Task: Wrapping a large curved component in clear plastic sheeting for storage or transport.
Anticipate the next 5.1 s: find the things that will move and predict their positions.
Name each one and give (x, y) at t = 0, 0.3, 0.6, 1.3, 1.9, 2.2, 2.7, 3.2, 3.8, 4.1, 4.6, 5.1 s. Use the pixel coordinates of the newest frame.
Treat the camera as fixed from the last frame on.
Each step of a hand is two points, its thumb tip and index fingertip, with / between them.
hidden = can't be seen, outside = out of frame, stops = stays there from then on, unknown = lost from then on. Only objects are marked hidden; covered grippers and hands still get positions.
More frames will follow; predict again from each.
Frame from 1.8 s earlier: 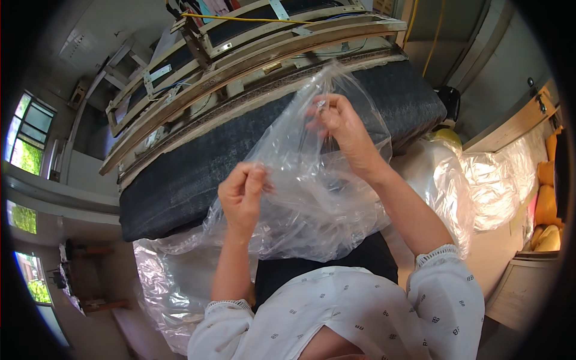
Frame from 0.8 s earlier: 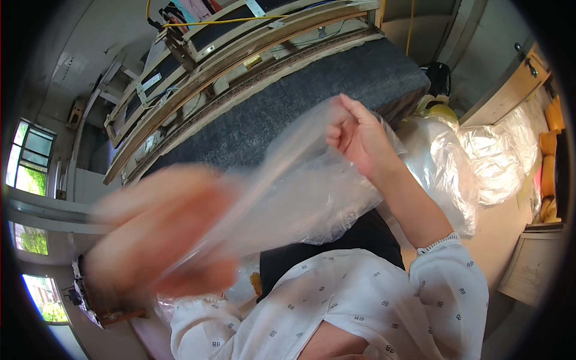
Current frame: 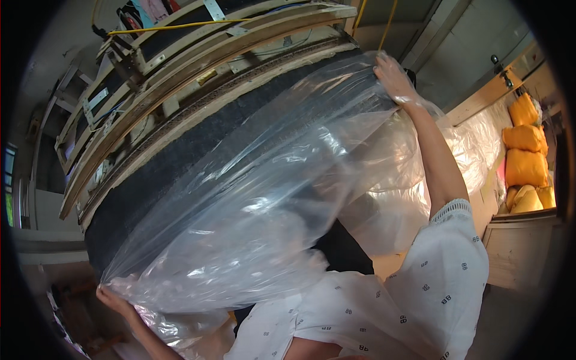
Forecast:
clear plastic sheet: (256, 193) (260, 181) (240, 195) (227, 214) (246, 209) (255, 221) (254, 218) (256, 212) (249, 205) (248, 212) (208, 223) (212, 199)
left hand: (101, 287)/(100, 285) (85, 262)/(86, 261) (80, 262)/(81, 265) (81, 228)/(81, 228) (84, 223)/(83, 223) (87, 221)/(85, 222) (87, 237)/(84, 236) (86, 239)/(83, 239) (83, 254)/(82, 255) (76, 283)/(77, 280) (76, 273)/(76, 266) (88, 205)/(89, 204)
right hand: (379, 72)/(379, 56) (388, 41)/(385, 41) (358, 61)/(361, 53) (301, 252)/(294, 239) (376, 179)/(370, 166) (414, 224)/(398, 206) (414, 187)/(411, 192) (340, 154)/(339, 146) (344, 91)/(346, 95) (325, 92)/(331, 89) (357, 7)/(350, 7) (346, 35)/(349, 34)

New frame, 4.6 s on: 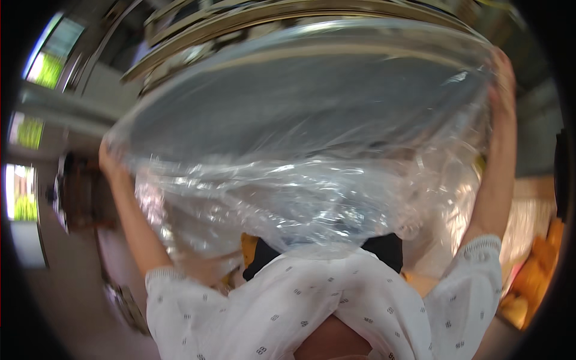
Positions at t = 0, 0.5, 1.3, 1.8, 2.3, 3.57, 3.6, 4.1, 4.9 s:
clear plastic sheet: (306, 148) (306, 136) (304, 138) (325, 147) (359, 159) (358, 166) (357, 167) (340, 144) (322, 139)
left hand: (106, 141)/(111, 135) (158, 83)/(159, 83) (131, 98)/(138, 97) (105, 143)/(104, 147) (283, 91)/(278, 83) (172, 194)/(168, 193) (175, 201)/(170, 198) (153, 152)/(158, 145) (196, 62)/(189, 71)
right hand: (496, 51)/(490, 47) (471, 66)/(473, 66) (481, 60)/(482, 66) (500, 142)/(493, 152) (429, 210)/(429, 202) (451, 105)/(454, 96) (451, 101)/(455, 95) (460, 54)/(457, 56) (442, 51)/(452, 56)

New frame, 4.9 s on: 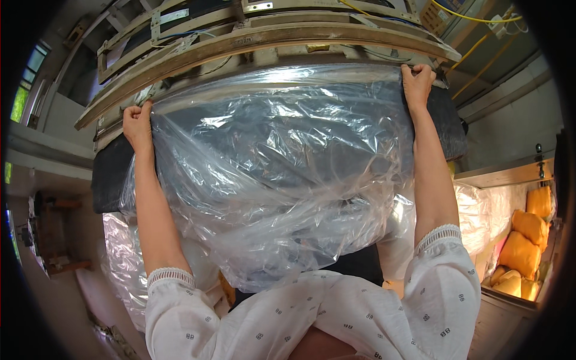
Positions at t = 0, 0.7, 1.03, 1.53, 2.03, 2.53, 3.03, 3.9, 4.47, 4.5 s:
clear plastic sheet: (284, 171) (285, 167) (264, 188) (289, 173) (246, 178) (207, 232) (195, 322) (212, 299) hidden hidden
left hand: (148, 102)/(142, 112) (141, 112)/(143, 112) (134, 215)/(128, 212) (230, 211)/(225, 217) (239, 247)/(235, 255) (180, 318)/(175, 320) outside (204, 336)/(207, 332) (135, 287)/(135, 282) (129, 283)/(128, 277)
right hand: (404, 66)/(415, 69) (429, 66)/(425, 72) (438, 145)/(434, 132) (358, 237)/(366, 190) (270, 230)/(254, 204) (217, 250)/(188, 235) (409, 112)/(408, 104) (420, 110)/(420, 103) (452, 171)/(450, 169) (447, 174)/(444, 171)

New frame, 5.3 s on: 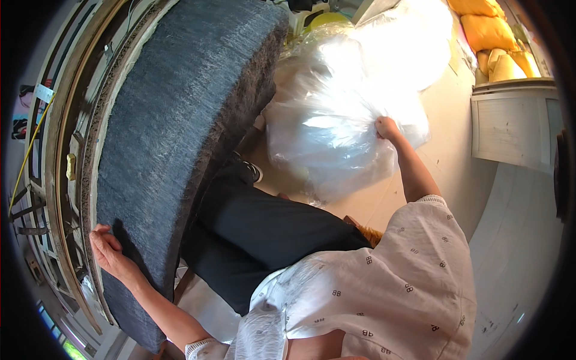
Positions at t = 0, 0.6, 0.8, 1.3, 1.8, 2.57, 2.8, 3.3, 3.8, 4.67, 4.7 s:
clear plastic sheet: (342, 130) (399, 181) (435, 215) (332, 132) (219, 223) (165, 290) (167, 282) (175, 264) (176, 241) (173, 342) (173, 342)
left hand: (93, 233)/(107, 228) (107, 242)/(114, 234) (313, 263)/(251, 192) (145, 295)/(134, 259) (102, 358)/(94, 359) (150, 314)/(133, 318) (130, 311)/(121, 312) (121, 307)/(117, 312) (164, 334)/(167, 332) outside outside
right hand: (375, 122)/(376, 126) (346, 126)/(337, 127) (316, 217)/(313, 218) unknown

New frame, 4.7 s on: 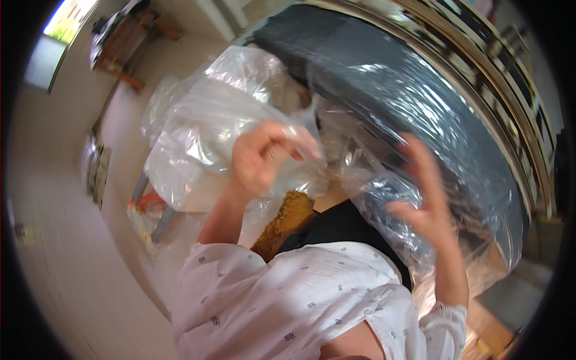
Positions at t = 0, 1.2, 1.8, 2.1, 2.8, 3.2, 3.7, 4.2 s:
clear plastic sheet: (409, 157) (409, 157) (418, 119) (422, 125) (428, 131) stops
clear plastic sheet: (239, 130) (495, 306) (449, 218) (438, 214) (442, 219) (443, 215) (458, 231) (459, 234)
left hand: (292, 142)/(301, 138) (511, 191)/(514, 186) (393, 78)/(382, 57) (400, 42)/(394, 25) (421, 163)/(422, 157) (433, 166)/(433, 162) (418, 182)/(422, 178) (442, 201)/(443, 198)
right hand: (390, 210)/(412, 141) (492, 323)/(498, 318) (520, 240)/(521, 234) (505, 239)/(508, 236) (461, 194)/(467, 186) (461, 193)/(469, 181) (515, 242)/(512, 238) (482, 241)/(488, 231)

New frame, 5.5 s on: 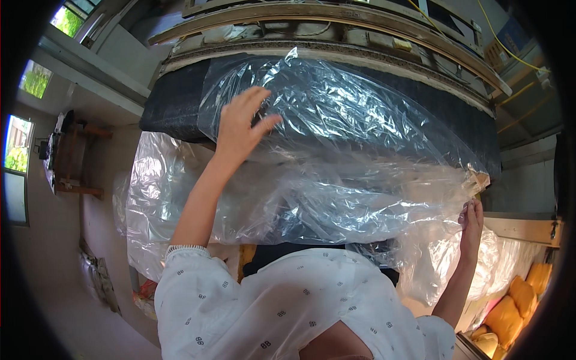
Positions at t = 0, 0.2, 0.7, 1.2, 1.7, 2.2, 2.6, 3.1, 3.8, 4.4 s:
clear plastic sheet: (337, 117) (337, 117) (337, 117) (340, 124) (348, 137) (324, 164) (331, 164) (336, 172) (362, 140) (347, 142)
clear plastic sheet: (342, 193) (338, 184) (340, 172) (317, 161) (349, 174) (382, 192) (370, 188) (364, 181) (388, 156) (364, 153)
left hand: (283, 126)/(273, 95) (267, 69)/(257, 66) (273, 59)/(271, 58) (213, 63)/(210, 64) (200, 59)/(196, 60) (160, 74)/(156, 76) (126, 66)/(122, 68) (71, 88)/(72, 86) (101, 86)/(106, 81) (169, 66)/(169, 66)
right hand: (471, 203)/(469, 202) (470, 202)/(468, 200) (465, 199)/(463, 199) (439, 242)/(444, 239) (447, 237)/(447, 249) (465, 184)/(460, 187) (457, 168)/(455, 167) (450, 167)/(452, 164) (528, 124)/(525, 118) (472, 98)/(472, 98)

